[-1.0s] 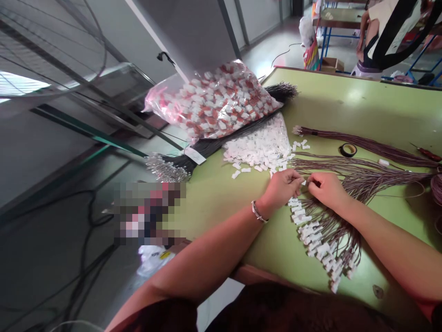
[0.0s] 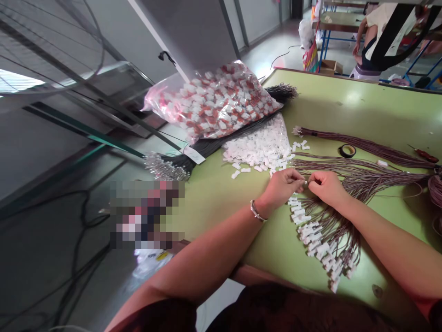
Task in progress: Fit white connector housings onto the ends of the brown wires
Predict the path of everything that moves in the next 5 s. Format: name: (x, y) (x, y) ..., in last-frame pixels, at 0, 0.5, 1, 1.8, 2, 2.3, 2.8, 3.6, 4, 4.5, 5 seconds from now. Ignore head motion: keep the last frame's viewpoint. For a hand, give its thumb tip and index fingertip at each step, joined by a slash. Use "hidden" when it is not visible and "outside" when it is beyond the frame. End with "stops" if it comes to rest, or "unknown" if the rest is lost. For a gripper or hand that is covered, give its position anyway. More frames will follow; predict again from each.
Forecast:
white connector housing: (305, 183) (302, 180) (305, 181) (302, 188) (311, 215) hidden hidden hidden hidden hidden hidden
brown wire: (309, 183) (309, 180) (309, 181) (310, 189) (320, 209) hidden hidden hidden hidden hidden hidden
white connector housing: hidden hidden hidden hidden hidden hidden hidden (284, 173) (300, 174) (299, 177) (297, 172)
left hand: (305, 182)/(302, 182) (306, 173)/(304, 174) (307, 182)/(305, 180) (309, 193)/(307, 191) (310, 209)/(309, 212) (295, 182)/(294, 177) (277, 157)/(277, 161) (287, 175)/(287, 175) (299, 174)/(299, 175) (301, 175)/(300, 175) (297, 172)/(297, 168)
right hand: (311, 184)/(311, 188) (313, 182)/(312, 186) (311, 183)/(313, 189) (312, 179)/(312, 184) (306, 173)/(304, 171) (303, 179)/(302, 178) (303, 176)/(302, 177) (311, 174)/(312, 176) (308, 175)/(309, 179) (305, 173)/(308, 176) (309, 172)/(311, 175)

